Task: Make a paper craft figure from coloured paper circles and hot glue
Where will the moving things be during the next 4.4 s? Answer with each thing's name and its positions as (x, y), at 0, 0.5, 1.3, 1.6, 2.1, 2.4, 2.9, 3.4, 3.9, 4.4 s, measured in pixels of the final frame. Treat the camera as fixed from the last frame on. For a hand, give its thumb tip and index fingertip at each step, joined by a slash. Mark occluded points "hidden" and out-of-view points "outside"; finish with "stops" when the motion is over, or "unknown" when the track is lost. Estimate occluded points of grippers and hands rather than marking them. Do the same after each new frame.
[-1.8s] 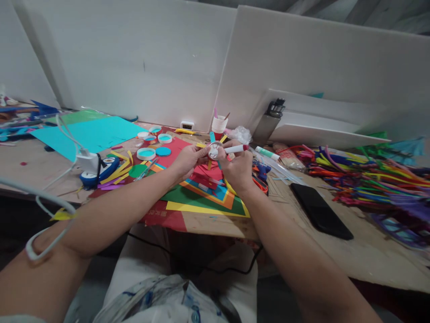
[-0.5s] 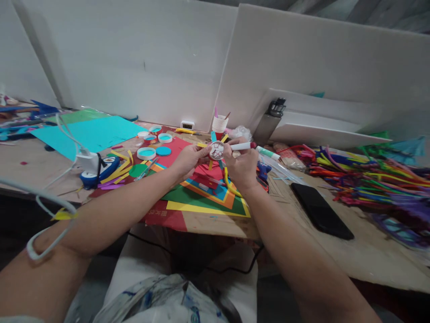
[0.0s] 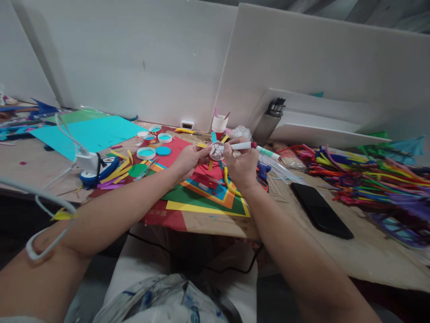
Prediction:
round white paper craft figure with coloured strips: (216, 151) (216, 151) (216, 148) (214, 143) stops
white marker with red end: (241, 146) (240, 147) (248, 144) (244, 141) (254, 142) (237, 152) (233, 152) (234, 152) (234, 153) (248, 146)
left hand: (215, 146)/(214, 151) (215, 146)/(214, 151) (212, 143)/(211, 148) (207, 141)/(208, 139) (207, 141)/(205, 139) (209, 141)/(208, 139) (211, 143)/(209, 143) (211, 144)/(207, 145) stops
right hand: (226, 144)/(226, 150) (225, 144)/(225, 150) (234, 138)/(233, 144) (239, 134)/(236, 131) (247, 133)/(245, 128) (224, 144)/(223, 140) (221, 146)/(219, 145) (221, 147)/(219, 146) (220, 147)/(219, 147) (238, 137)/(236, 136)

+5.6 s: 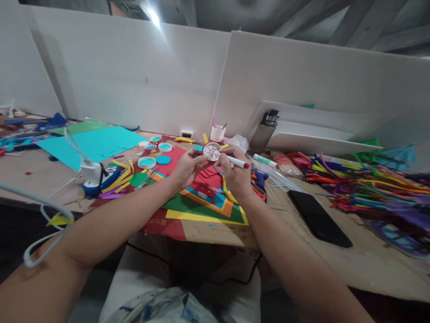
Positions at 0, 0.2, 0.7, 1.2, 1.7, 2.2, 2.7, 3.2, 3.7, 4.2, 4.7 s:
white marker with red end: (235, 161) (236, 161) (238, 160) (247, 151) (228, 157) (234, 156) (239, 154) (232, 157) stops
left hand: (210, 155)/(204, 153) (210, 156)/(205, 153) (209, 154)/(203, 153) (206, 153)/(201, 151) (206, 151)/(203, 152) (207, 152)/(204, 156) (199, 146)/(199, 150) (202, 147)/(200, 152) (204, 148)/(202, 153) (204, 148)/(201, 153) (207, 151)/(204, 155)
right hand: (222, 155)/(222, 154) (222, 155)/(222, 155) (225, 153)/(224, 152) (240, 145)/(239, 141) (217, 154)/(219, 150) (222, 151)/(225, 149) (229, 148)/(225, 148) (220, 152)/(219, 155) stops

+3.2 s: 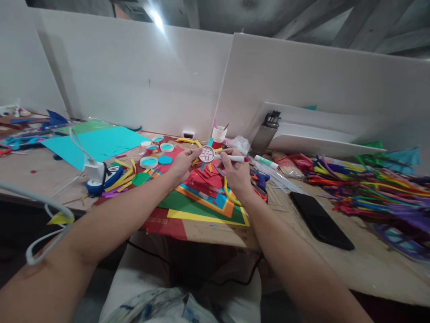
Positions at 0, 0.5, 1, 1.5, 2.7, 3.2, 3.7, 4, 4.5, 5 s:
round white paper craft figure with coloured strips: (207, 154) (208, 156) (208, 156) (211, 158) (212, 160) (207, 158) (207, 160) (209, 161) (210, 162) (212, 163)
left hand: (204, 148)/(202, 152) (206, 149)/(204, 153) (206, 149)/(203, 153) (209, 151)/(206, 156) (211, 154)/(207, 159) (204, 150)/(203, 154) (204, 153)/(203, 155) (205, 154)/(205, 155) (207, 155)/(205, 158) (209, 156)/(205, 159)

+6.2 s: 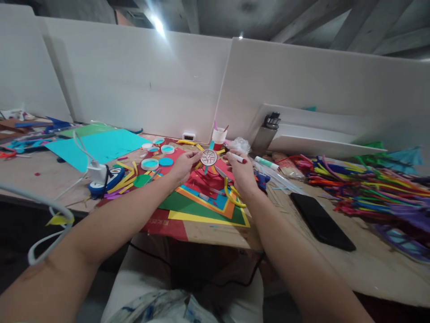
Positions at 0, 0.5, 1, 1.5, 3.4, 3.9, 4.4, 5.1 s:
round white paper craft figure with coloured strips: (209, 158) (211, 160) (212, 157) (210, 152) hidden (164, 137) stops
white marker with red end: (235, 157) (231, 160) (233, 158) (234, 160) (231, 165) stops
right hand: (227, 152)/(229, 152) (216, 160)/(223, 158) (217, 158)/(223, 158) (220, 155)/(224, 155) (219, 157)/(220, 158) stops

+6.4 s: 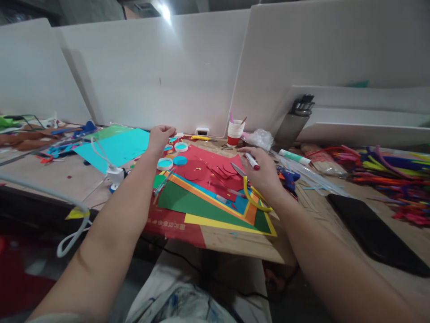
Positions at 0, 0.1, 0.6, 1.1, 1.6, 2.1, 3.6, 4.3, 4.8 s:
white marker with red end: (251, 161) (251, 162) (215, 193) (205, 207) (204, 204) stops
stack of red paper circles: (191, 174) (191, 174) (191, 174) (191, 174) (191, 174) (192, 174) (216, 155) stops
left hand: (177, 129)/(177, 133) (175, 131)/(176, 135) (187, 137)/(187, 140) (180, 130)/(180, 134) (195, 176)/(197, 170) (192, 177)/(192, 172) (215, 150)/(217, 155) (216, 149)/(221, 153) (222, 159)/(217, 152)
right hand: (242, 158)/(238, 152) (241, 159)/(237, 151) (211, 195)/(198, 188) (213, 201)/(194, 201) (216, 182)/(211, 181) (217, 180)/(211, 180) (220, 155)/(226, 155) (220, 157)/(218, 151) (214, 167)/(214, 151)

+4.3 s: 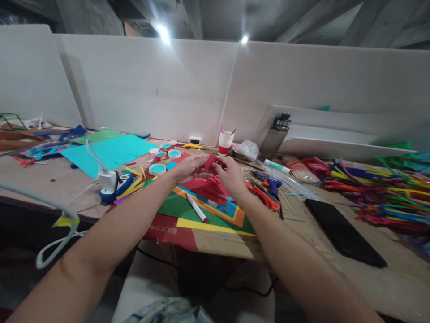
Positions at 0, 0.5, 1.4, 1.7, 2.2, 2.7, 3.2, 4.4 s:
left hand: (209, 156)/(214, 160) (214, 165)/(210, 158) (215, 163)/(215, 162) (207, 150)/(217, 157) (208, 153)/(215, 159) (210, 156)/(217, 160) (209, 157)/(216, 161) (212, 160)/(213, 160)
right hand: (213, 164)/(211, 158) (207, 172)/(207, 158) (207, 173)/(205, 155) (207, 171)/(209, 155) (208, 167)/(213, 154) (209, 168)/(212, 153) (209, 168)/(212, 154) (215, 162)/(213, 155)

